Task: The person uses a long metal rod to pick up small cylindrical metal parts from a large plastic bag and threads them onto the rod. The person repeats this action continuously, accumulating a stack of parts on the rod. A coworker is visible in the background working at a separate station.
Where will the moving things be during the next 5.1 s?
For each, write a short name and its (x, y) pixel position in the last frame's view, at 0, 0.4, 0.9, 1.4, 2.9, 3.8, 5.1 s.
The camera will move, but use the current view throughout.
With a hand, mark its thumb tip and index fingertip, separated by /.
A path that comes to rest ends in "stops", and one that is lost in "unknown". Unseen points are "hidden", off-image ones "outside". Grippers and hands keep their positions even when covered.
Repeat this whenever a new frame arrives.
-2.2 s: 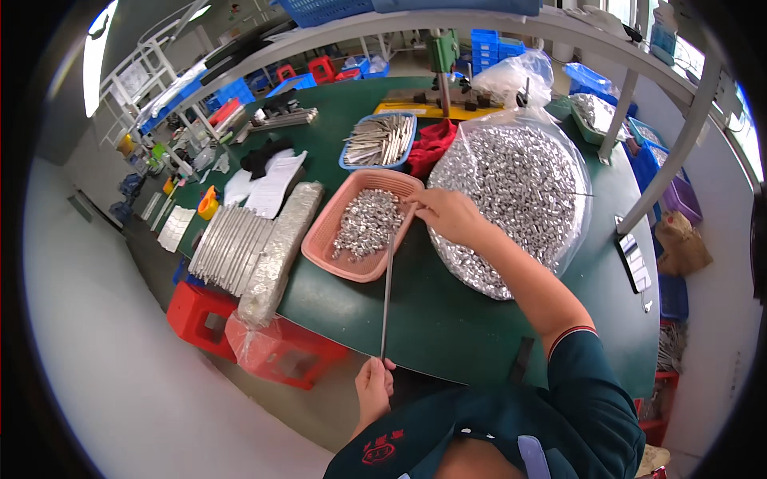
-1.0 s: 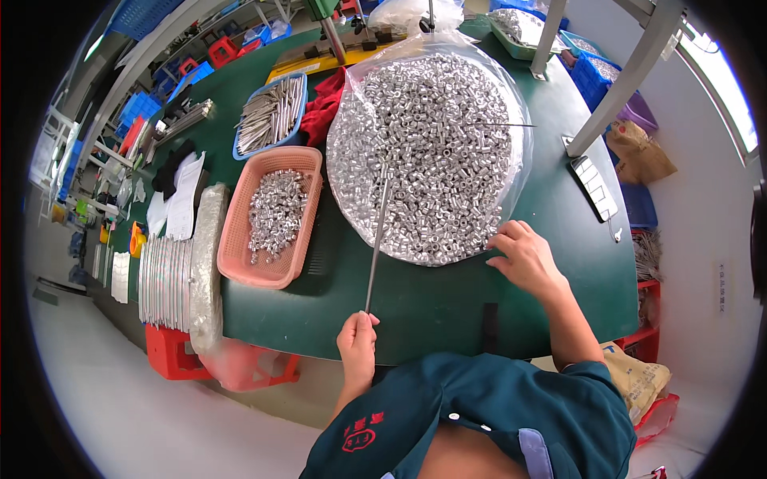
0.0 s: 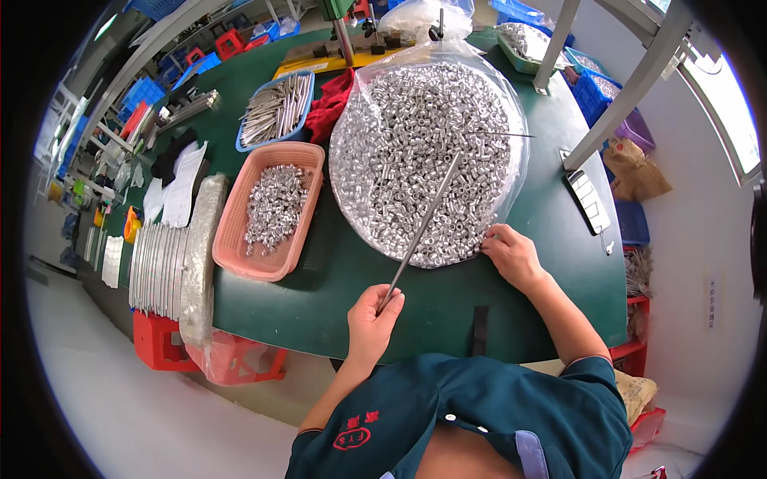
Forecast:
long metal rod: (419, 234) (422, 201) (423, 199) (419, 198) (392, 224) (378, 237) (387, 229)
handful of small cylindrical metal parts: hidden hidden hidden hidden hidden (413, 196) (426, 185)
left hand: (399, 296)/(396, 291) (402, 260)/(397, 245) (398, 255)/(392, 249) (397, 255)/(394, 255) (377, 286)/(372, 271) (365, 297)/(362, 288) (368, 295)/(366, 289)
right hand: (487, 252)/(488, 246) (491, 235)/(492, 230) (507, 236)/(503, 229) (504, 223)/(503, 220) (437, 197)/(432, 184) (407, 212)/(413, 201) (417, 167)/(410, 168)

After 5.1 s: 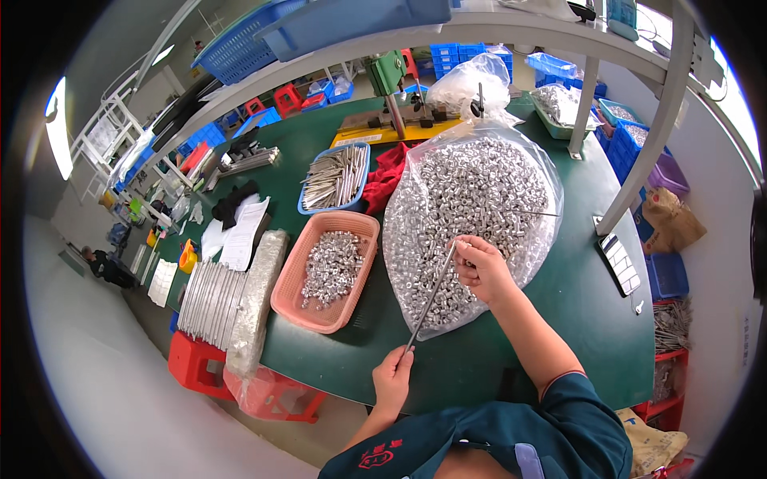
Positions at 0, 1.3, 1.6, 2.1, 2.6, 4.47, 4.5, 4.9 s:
long metal rod: (431, 297) (434, 302) (419, 299) (443, 299) (429, 301) (441, 301) (443, 300) (447, 297)
handful of small cylindrical metal parts: (467, 260) (468, 261) (436, 290) (481, 257) (448, 275) (479, 255) (482, 255) (479, 247)
right hand: (459, 244)/(454, 244) (464, 243)/(451, 245) (432, 273)/(421, 275) (474, 242)/(469, 243) (437, 273)/(441, 275) (475, 239)/(469, 240) (476, 236)/(470, 239) (482, 230)/(473, 242)

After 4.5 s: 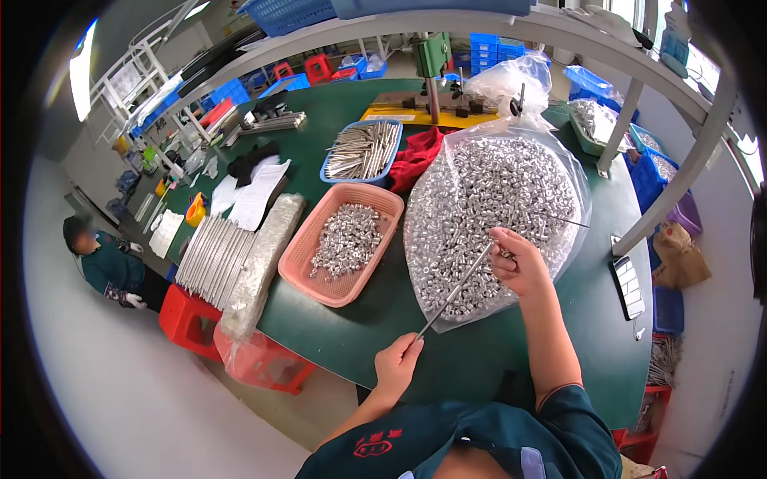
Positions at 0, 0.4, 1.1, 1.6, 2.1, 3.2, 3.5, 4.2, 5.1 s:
handful of small cylindrical metal parts: (503, 251) (502, 243) (492, 247) (493, 258) (501, 254) (492, 244) (496, 244) (491, 247) (464, 261)
right hand: (500, 232)/(495, 233) (507, 227)/(497, 237) (484, 238)/(491, 249) (491, 243)/(477, 244) (499, 236)/(497, 243) (498, 234)/(492, 231) (500, 232)/(492, 231) (488, 235)/(487, 245) (467, 254)/(457, 260)

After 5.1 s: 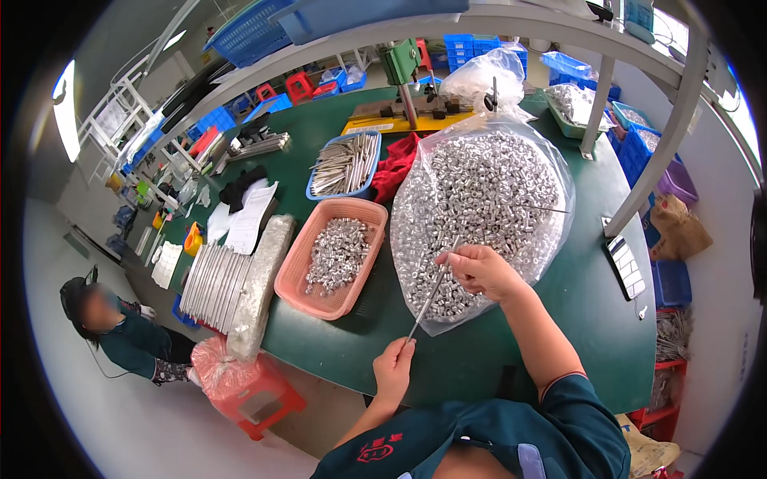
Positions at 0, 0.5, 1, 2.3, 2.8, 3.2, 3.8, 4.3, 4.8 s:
long metal rod: (434, 289) (441, 290) (450, 292) (439, 288) (451, 291) (455, 296) (451, 293) (452, 292) (442, 290)
handful of small cylindrical metal parts: (451, 262) (485, 250) (485, 248) (482, 240) (482, 240) (493, 239) (486, 241) (485, 240) (472, 247)
left hand: (410, 344)/(411, 341) (413, 345)/(413, 342) (417, 347)/(415, 342) (414, 344)/(412, 340) (419, 346)/(416, 341) (427, 344)/(423, 339) (429, 340)/(425, 337) (427, 342)/(423, 337) (418, 343)/(416, 338)
right hand: (453, 254)/(444, 262) (480, 234)/(471, 237) (483, 234)/(477, 240) (486, 230)/(478, 227) (485, 229)/(479, 225) (488, 231)/(482, 226) (488, 225)/(477, 224) (491, 222)/(479, 225) (477, 241)/(465, 231)

